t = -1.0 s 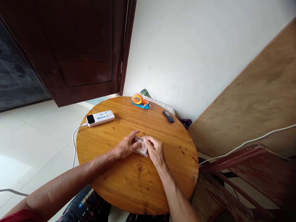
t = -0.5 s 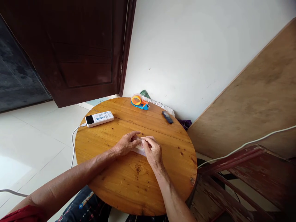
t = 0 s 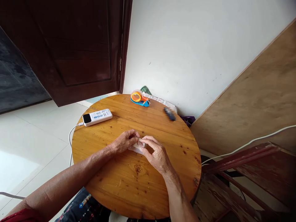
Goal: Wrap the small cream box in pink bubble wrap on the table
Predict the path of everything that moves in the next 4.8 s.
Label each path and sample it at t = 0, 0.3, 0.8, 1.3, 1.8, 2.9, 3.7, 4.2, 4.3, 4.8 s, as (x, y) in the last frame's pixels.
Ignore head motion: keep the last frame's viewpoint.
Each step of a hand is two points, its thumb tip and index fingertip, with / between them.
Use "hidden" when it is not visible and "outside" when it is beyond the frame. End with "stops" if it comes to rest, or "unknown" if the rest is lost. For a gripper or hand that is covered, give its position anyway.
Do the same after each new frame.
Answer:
pink bubble wrap sheet: (139, 147) (139, 146) (139, 145) (139, 145) (140, 147) (141, 144) (140, 145) (143, 141) (142, 140) (141, 145)
small cream box: (139, 146) (139, 146) (139, 144) (140, 144) (140, 145) hidden (141, 152) (143, 150) stops
left hand: (141, 139)/(139, 139) (139, 140)/(138, 139) (137, 140)/(137, 138) (138, 140)/(137, 139) (138, 140)/(138, 137) (139, 145)/(139, 126) (134, 137)/(142, 127) (131, 129)/(134, 122) (131, 130)/(132, 123) (136, 139)/(139, 132)
right hand: (142, 147)/(138, 141) (141, 148)/(138, 141) (141, 150)/(143, 133) (143, 150)/(147, 131) (145, 148)/(144, 136) (149, 123)/(148, 128) (141, 133)/(145, 137) (152, 125)/(153, 130) (150, 126)/(150, 130) (140, 134)/(142, 132)

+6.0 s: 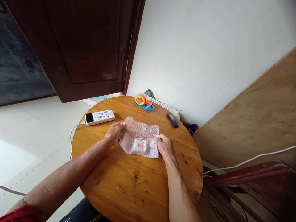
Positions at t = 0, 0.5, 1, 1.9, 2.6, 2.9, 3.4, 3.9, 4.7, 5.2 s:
pink bubble wrap sheet: (140, 137) (139, 139) (140, 143) (141, 154) (136, 148) (138, 146) (136, 149) (135, 150) (137, 150) (134, 149)
small cream box: (140, 146) (139, 146) (139, 146) (173, 158) (173, 161) (173, 161) (174, 161) (152, 147) (138, 146) (138, 146)
left hand: (128, 124)/(124, 127) (129, 129)/(131, 126) (130, 144)/(131, 147) (131, 166)/(139, 145) (124, 159)/(134, 136) (125, 158)/(136, 143) (140, 190)/(142, 164) (128, 159)/(133, 153) (121, 155)/(125, 152) (121, 168)/(123, 168)
right hand: (156, 137)/(156, 142) (152, 133)/(149, 133) (146, 157)/(148, 164) (171, 161)/(175, 155) (138, 164)/(140, 146) (137, 164)/(141, 147) (167, 161)/(172, 148) (149, 152)/(153, 141) (136, 151)/(138, 142) (138, 153)/(140, 138)

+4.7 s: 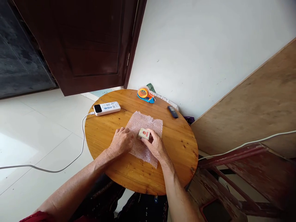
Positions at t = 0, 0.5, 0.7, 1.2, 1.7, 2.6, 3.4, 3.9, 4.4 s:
pink bubble wrap sheet: (143, 137) (141, 136) (143, 136) (149, 127) (148, 128) (149, 131) (140, 129) (148, 131) (152, 138)
left hand: (129, 141)/(132, 140) (130, 151)/(132, 152) (133, 149)/(134, 152) (139, 130)/(140, 131) (144, 132)/(142, 132) (144, 137)/(144, 136) (131, 135)/(130, 133) (142, 138)/(144, 138) (144, 142)/(145, 141)
right hand: (143, 139)/(144, 130) (144, 140)/(146, 127) (144, 140)/(145, 129) (149, 139)/(149, 129) (150, 133)/(150, 136) (145, 146)/(143, 145) (141, 146)/(140, 143) (143, 147)/(143, 141) (157, 145)/(155, 140)

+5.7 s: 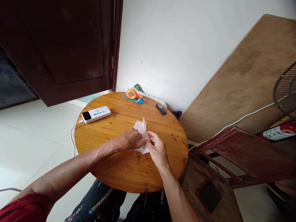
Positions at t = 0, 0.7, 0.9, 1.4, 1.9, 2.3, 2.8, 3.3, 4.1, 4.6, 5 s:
pink bubble wrap sheet: (142, 136) (139, 133) (139, 130) (140, 135) (141, 133) (140, 137) (137, 149) (138, 141) (138, 139) (139, 138) (137, 136)
left hand: (141, 142)/(139, 144) (136, 140)/(138, 133) (139, 140)/(137, 136) (137, 143)/(140, 137) (137, 144)/(141, 140) (136, 140)/(133, 130) (129, 151)/(137, 143) (139, 145)/(139, 140) (140, 138)/(136, 125) (138, 134)/(137, 124) (137, 131)/(137, 123)
right hand: (145, 139)/(146, 133) (141, 146)/(138, 131) (141, 147)/(139, 130) (146, 133)/(146, 131) (140, 132)/(140, 130) (143, 139)/(140, 139) (143, 151)/(140, 144) (141, 139)/(141, 143) (141, 131)/(139, 133) (140, 129)/(140, 134) (140, 129)/(136, 130)

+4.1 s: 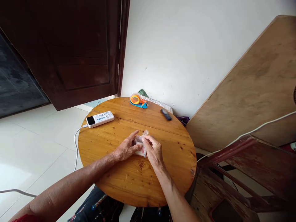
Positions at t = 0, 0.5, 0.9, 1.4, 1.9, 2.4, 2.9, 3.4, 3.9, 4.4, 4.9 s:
left hand: (142, 145)/(138, 131) (140, 140)/(139, 130) (140, 137)/(139, 129) (137, 137)/(136, 128) (138, 139)/(138, 134) (135, 138)/(140, 137) (137, 137)/(141, 138) (136, 138)/(141, 138) (132, 136)/(136, 131) (135, 137)/(137, 131) (141, 143)/(141, 133)
right hand: (143, 138)/(141, 139) (143, 135)/(142, 140) (143, 135)/(139, 136) (142, 140)/(138, 136) (141, 145)/(137, 138) (141, 145)/(137, 142) (142, 146)/(139, 142) (146, 143)/(141, 141) (150, 140)/(147, 139) (144, 143)/(142, 142) (151, 134)/(149, 135)

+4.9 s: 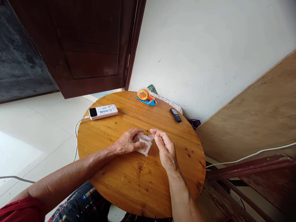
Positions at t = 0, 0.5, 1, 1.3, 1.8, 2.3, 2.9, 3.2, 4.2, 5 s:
pink bubble wrap sheet: (144, 144) (148, 143) (147, 149) (142, 150) (144, 151) (147, 142) (146, 144) (144, 136) (145, 140) (142, 148)
small cream box: (144, 144) hidden hidden hidden hidden (145, 151) (141, 151) (144, 148) (145, 144) (166, 147)
left hand: (144, 143)/(145, 132) (144, 147)/(143, 129) (147, 145)/(146, 134) (146, 145)/(147, 136) (145, 144)/(150, 132) (138, 129)/(141, 125) (145, 140)/(140, 133) (130, 123)/(127, 125) (141, 140)/(140, 142) (132, 167)/(142, 137)
right hand: (157, 136)/(154, 136) (158, 136)/(159, 130) (160, 132)/(161, 130) (162, 134)/(162, 135) (147, 137)/(148, 135) (162, 131)/(160, 134) (153, 137)/(152, 138) (162, 134)/(162, 136) (157, 143)/(150, 149) (164, 152)/(167, 140)

